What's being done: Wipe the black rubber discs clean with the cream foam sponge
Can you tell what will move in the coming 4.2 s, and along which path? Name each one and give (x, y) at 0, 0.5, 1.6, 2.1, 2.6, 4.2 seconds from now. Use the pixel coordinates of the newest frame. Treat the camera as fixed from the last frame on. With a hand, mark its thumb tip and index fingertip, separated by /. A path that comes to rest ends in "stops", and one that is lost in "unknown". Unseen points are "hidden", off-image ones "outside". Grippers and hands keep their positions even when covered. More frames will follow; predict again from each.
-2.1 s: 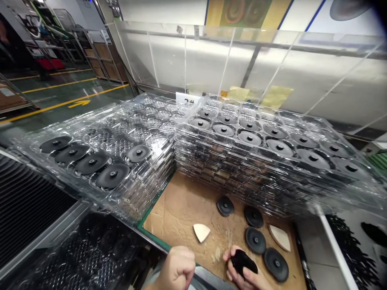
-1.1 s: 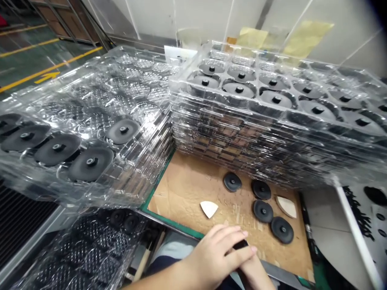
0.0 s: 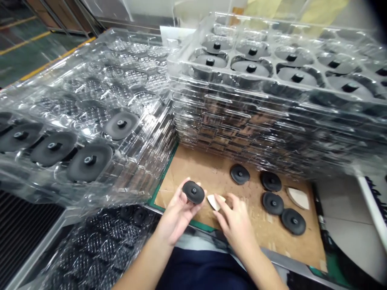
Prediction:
black rubber disc: (193, 192) (212, 201) (265, 248) (266, 259) (267, 270) (258, 274)
cream triangular foam sponge: (215, 201) (223, 213) (274, 274) (252, 240) (242, 225) hidden
left hand: (186, 191)/(189, 180) (205, 208)/(207, 186) (281, 273)/(261, 221) unknown
right hand: (217, 211)/(215, 195) (226, 214)/(219, 205) (288, 283)/(273, 270) (281, 279)/(259, 275) (252, 223)/(242, 217) (287, 256)/(250, 245)

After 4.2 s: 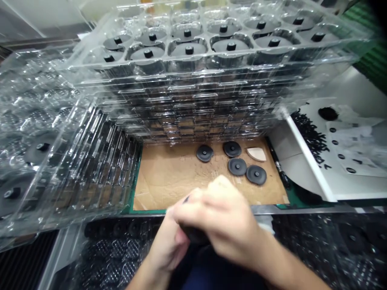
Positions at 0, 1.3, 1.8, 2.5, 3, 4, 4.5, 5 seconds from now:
black rubber disc: (195, 227) (197, 208) (198, 205) (187, 196) (194, 201) (198, 216) (202, 217) (197, 214)
cream triangular foam sponge: hidden hidden (222, 213) (225, 203) (193, 208) (208, 181) (227, 186) (220, 192)
left hand: (184, 233)/(202, 195) (194, 217)/(199, 186) (181, 212)/(199, 186) (184, 201)/(180, 176) (199, 204)/(196, 182) (201, 215)/(207, 195) (188, 224)/(210, 196) unknown
right hand: (197, 203)/(176, 208) (220, 198)/(202, 198) (220, 205)/(214, 201) (231, 203)/(221, 195) (196, 210)/(182, 204) (215, 183)/(199, 182) (224, 192)/(212, 185) (202, 216)/(181, 220)

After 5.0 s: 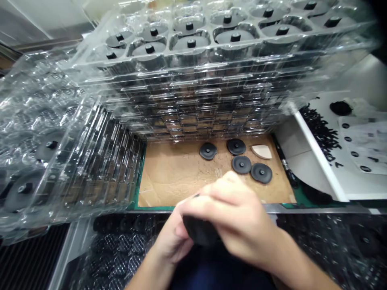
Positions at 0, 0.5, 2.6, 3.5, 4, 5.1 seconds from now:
black rubber disc: (200, 213) (196, 210) (198, 219) (189, 211) (193, 208) hidden
cream triangular foam sponge: (223, 191) (219, 195) hidden (185, 200) (186, 190) hidden
right hand: (205, 216)/(184, 219) (221, 189)/(216, 186) (200, 198)/(182, 200) (190, 206)/(177, 202) (212, 188)/(192, 189) (192, 218)/(173, 227)

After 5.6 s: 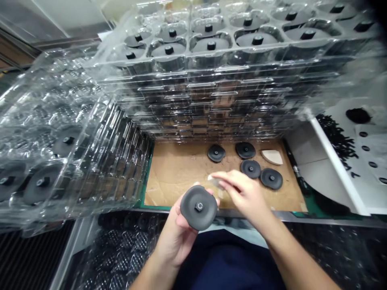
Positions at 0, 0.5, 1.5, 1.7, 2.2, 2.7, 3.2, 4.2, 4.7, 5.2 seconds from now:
black rubber disc: (199, 207) (202, 197) (205, 213) (206, 217) (207, 215) (200, 203) (203, 196) (210, 206) (210, 216) (214, 221)
cream triangular foam sponge: (215, 181) (189, 214) (209, 181) (213, 175) (222, 189) (226, 182) (189, 211) (215, 184) stops
left hand: (181, 219)/(199, 186) (197, 212)/(202, 185) unknown
right hand: (219, 183)/(208, 179) (207, 222)/(189, 211) (202, 207)/(188, 212) (223, 177)/(207, 172) (228, 187)/(220, 182) (227, 182)/(218, 179) (216, 212)/(200, 200) (226, 189)/(218, 187) (217, 223)/(214, 220) (224, 230)/(229, 228)

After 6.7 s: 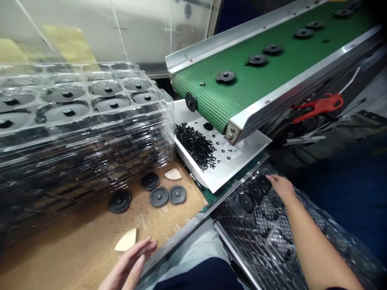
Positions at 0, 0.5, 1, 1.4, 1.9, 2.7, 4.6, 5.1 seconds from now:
black rubber disc: (264, 184) (246, 205) hidden hidden hidden hidden hidden hidden
cream triangular foam sponge: (127, 240) (127, 240) (127, 240) (127, 240) (127, 240) (113, 279) (62, 287) (143, 251)
black rubber disc: (191, 101) (191, 101) (194, 140) outside outside outside outside outside
right hand: (270, 171)/(272, 169) (213, 123)/(211, 100) (193, 152)/(191, 147) outside outside (116, 266)/(114, 263) (83, 281)/(57, 287) (147, 254)/(140, 249)

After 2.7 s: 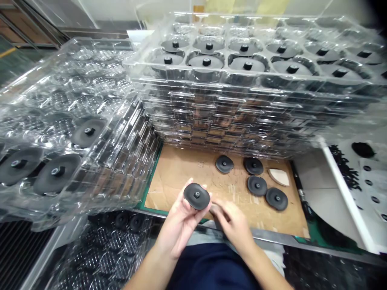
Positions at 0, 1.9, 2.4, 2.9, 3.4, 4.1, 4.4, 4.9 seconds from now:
cream triangular foam sponge: (213, 209) (236, 201) (229, 208) (241, 211) (236, 218) (228, 229) (232, 236) (276, 216)
black rubber disc: (197, 196) (237, 241) (231, 225) (233, 230) (224, 232) (218, 212) (221, 219) (227, 219)
left hand: (188, 196)/(191, 180) (241, 246)/(243, 218) (222, 229)/(237, 207) (237, 232)/(239, 213) (226, 240)/(224, 199) (225, 227)/(218, 194) (223, 229)/(222, 196) (230, 236)/(227, 198)
right hand: (218, 203)/(213, 199) (245, 208)/(232, 197) (233, 214)/(226, 205) (245, 220)/(222, 218) (243, 217)/(219, 216) (233, 230)/(219, 221) (238, 232)/(222, 225) (268, 222)/(261, 203)

